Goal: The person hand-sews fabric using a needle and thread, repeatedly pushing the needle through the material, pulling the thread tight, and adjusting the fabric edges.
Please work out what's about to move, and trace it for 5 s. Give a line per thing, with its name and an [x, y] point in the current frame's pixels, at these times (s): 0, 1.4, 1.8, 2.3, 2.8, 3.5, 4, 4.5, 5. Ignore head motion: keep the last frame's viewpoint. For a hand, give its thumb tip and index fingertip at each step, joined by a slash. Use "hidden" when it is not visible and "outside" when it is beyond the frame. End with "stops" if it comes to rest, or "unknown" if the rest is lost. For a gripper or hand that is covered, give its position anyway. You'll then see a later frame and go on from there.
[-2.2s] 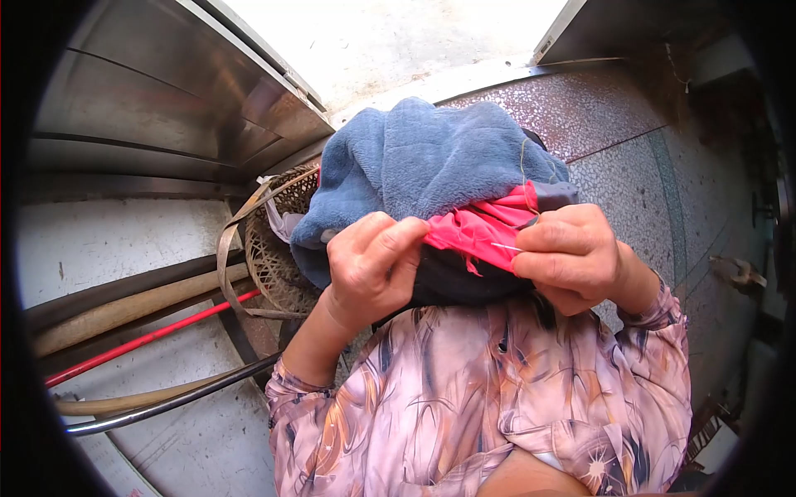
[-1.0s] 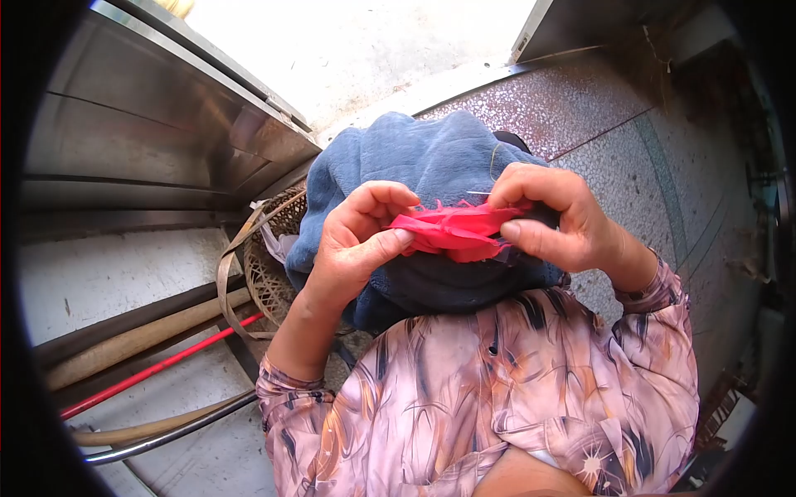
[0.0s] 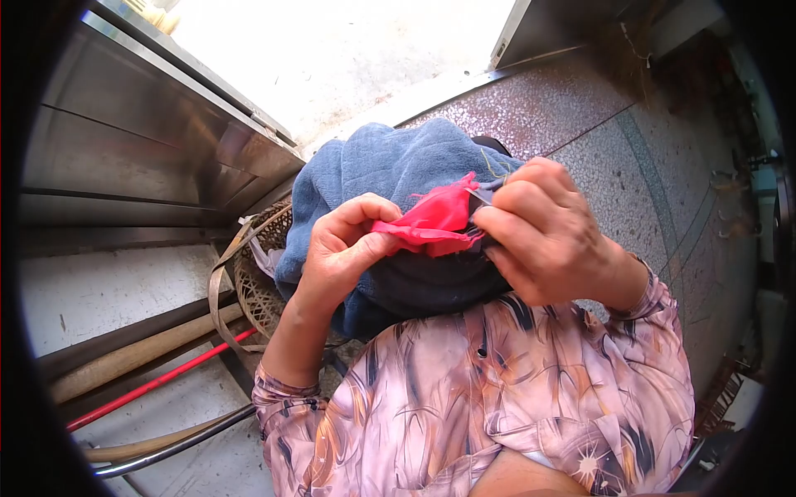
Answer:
blue fleece garment with red and gray lining: [425, 221] [411, 221] [404, 223] [410, 228] [437, 200] [454, 195] [446, 209] [457, 206] [461, 198]
sewing needle with yellow thread: [480, 198] [463, 217] [502, 218] [515, 216] [512, 223] [496, 216] [518, 232] [519, 226] [490, 146]
left hand: [392, 235]/[399, 219] [387, 270]/[393, 256] [398, 260]/[402, 238] [414, 275]/[406, 262] [508, 262]/[515, 234] [484, 239]/[486, 240] [472, 265]/[478, 262] [479, 265]/[491, 250] [426, 231]/[434, 212]
right hand: [507, 240]/[503, 227] [490, 244]/[481, 227] [515, 246]/[517, 235] [526, 249]/[529, 233] [521, 251]/[523, 239] [519, 237]/[507, 227] [521, 272]/[517, 258] [535, 266]/[530, 254] [528, 207]/[502, 171]

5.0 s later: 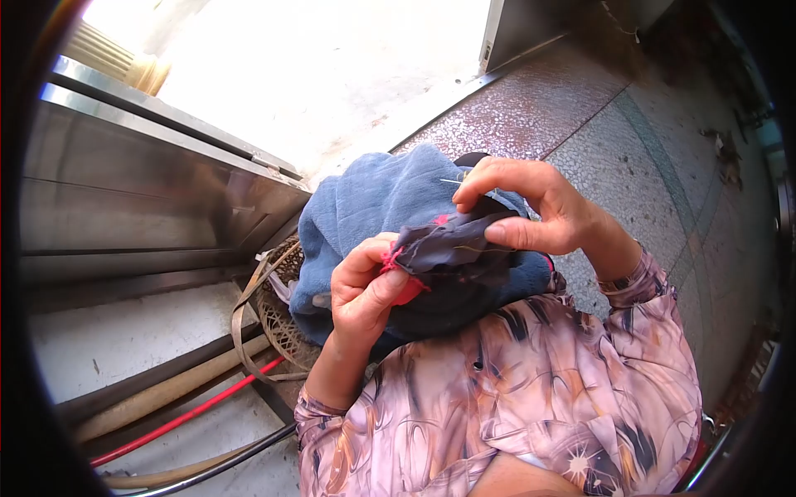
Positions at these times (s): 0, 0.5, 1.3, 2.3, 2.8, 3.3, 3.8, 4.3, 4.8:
blue fleece garment with red and gray lining: [429, 239] [433, 241] [426, 252] [421, 260] [421, 263] [406, 260] [422, 245] [422, 232] [427, 235]
sewing needle with yellow thread: [453, 181] [500, 170] [468, 256] [520, 291] [510, 289] hidden hidden hidden hidden
left hand: [400, 273]/[406, 255] [423, 309]/[421, 300] [421, 313]/[422, 303] [436, 322]/[429, 317] [439, 325]/[444, 321] [438, 325]/[445, 300] [418, 275]/[431, 267] [424, 259]/[433, 260] [424, 254]/[437, 261]
right hand: [498, 238]/[469, 204] [541, 229]/[524, 182] [493, 291]/[487, 277] [521, 326]/[518, 323] [500, 338]/[499, 319] [494, 305]/[480, 292] [496, 239]/[492, 242] [471, 249]/[464, 230] [475, 225]/[478, 229]

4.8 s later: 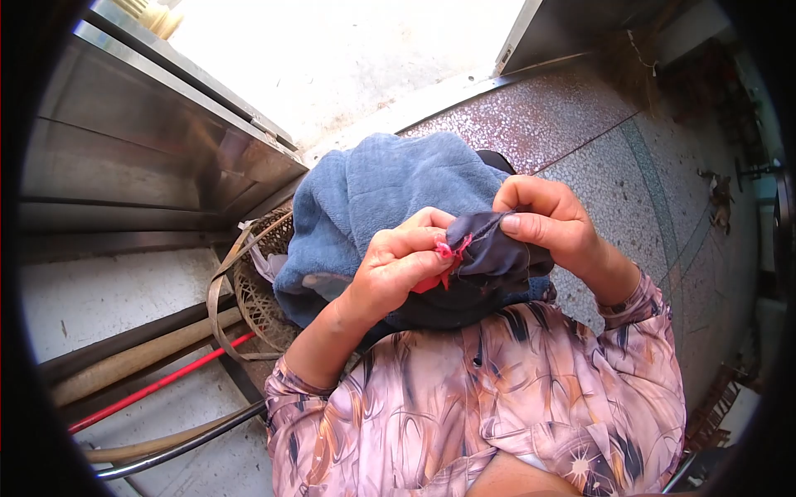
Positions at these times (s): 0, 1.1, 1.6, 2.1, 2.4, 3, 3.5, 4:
blue fleece garment with red and gray lining: [453, 226] [458, 221] [468, 217] [461, 220] [457, 221] [464, 223] [467, 214] [453, 221]
sewing needle with yellow thread: hidden hidden [555, 181] [489, 247] [484, 237] [484, 238] [490, 224] [489, 235]
left hand: [446, 246]/[457, 256] [482, 245]/[488, 236] [469, 231]/[479, 221] [460, 240]/[469, 224] [462, 241]/[469, 230] [468, 247]/[470, 241] [474, 246]/[477, 235] [458, 240]/[472, 227]
right hand: [506, 223]/[505, 228] [497, 218]/[500, 228] [581, 186]/[566, 169] [521, 250]/[513, 240] [521, 252]/[512, 240] [519, 251]/[510, 240] [519, 237]/[506, 226] [509, 235]/[503, 234]

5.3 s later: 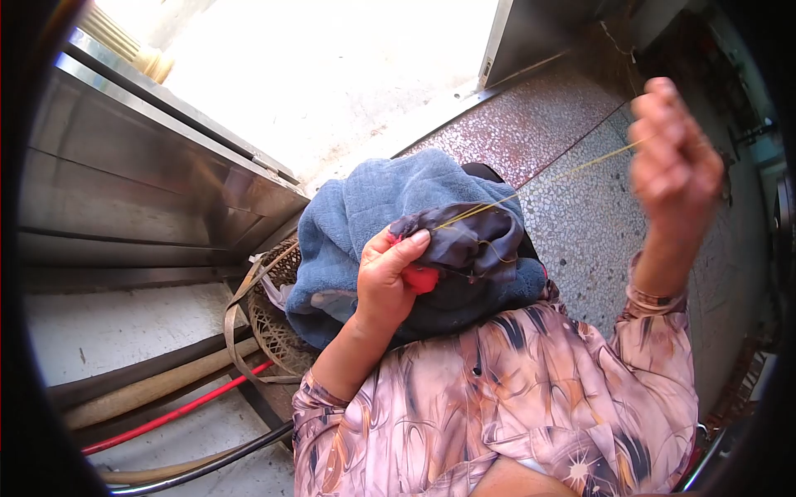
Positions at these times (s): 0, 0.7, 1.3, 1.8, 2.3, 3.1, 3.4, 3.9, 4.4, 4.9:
sewing needle with yellow thread: [642, 140] [596, 211] [536, 219] [751, 171] [498, 150] [456, 197] [491, 208] [468, 228] [460, 230] [461, 227]
left hand: [419, 236]/[435, 219] [430, 232]/[445, 221] [417, 237]/[434, 219] [414, 234]/[436, 218] [443, 237]/[457, 228] [434, 230]/[437, 222] [429, 227]/[430, 222] [423, 234]/[435, 224] stops
right hand: [685, 116]/[679, 119] [620, 181]/[614, 143] [549, 227]/[545, 223] [771, 204]/[772, 190] [527, 173]/[510, 152] [471, 195]/[466, 195] [514, 196]/[496, 170] [495, 230]/[491, 225] [492, 232]/[484, 228] [492, 231]/[484, 228]

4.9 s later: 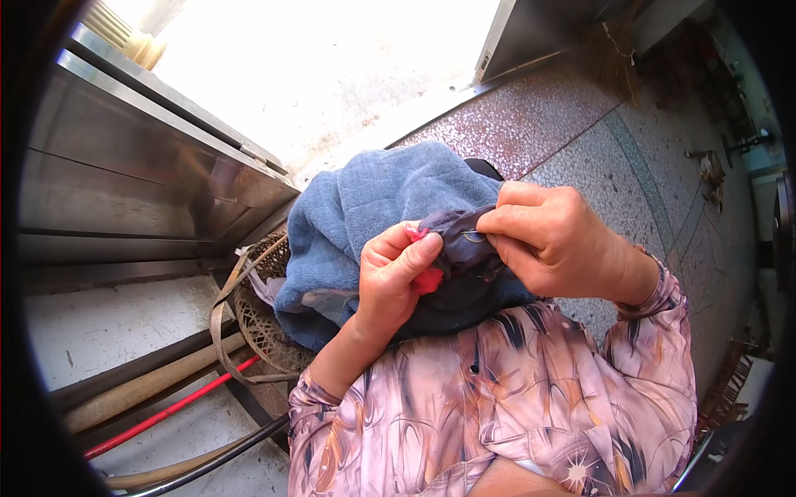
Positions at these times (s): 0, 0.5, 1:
right hand: [502, 237]/[495, 234] [491, 234]/[484, 230] [487, 237]/[477, 235]

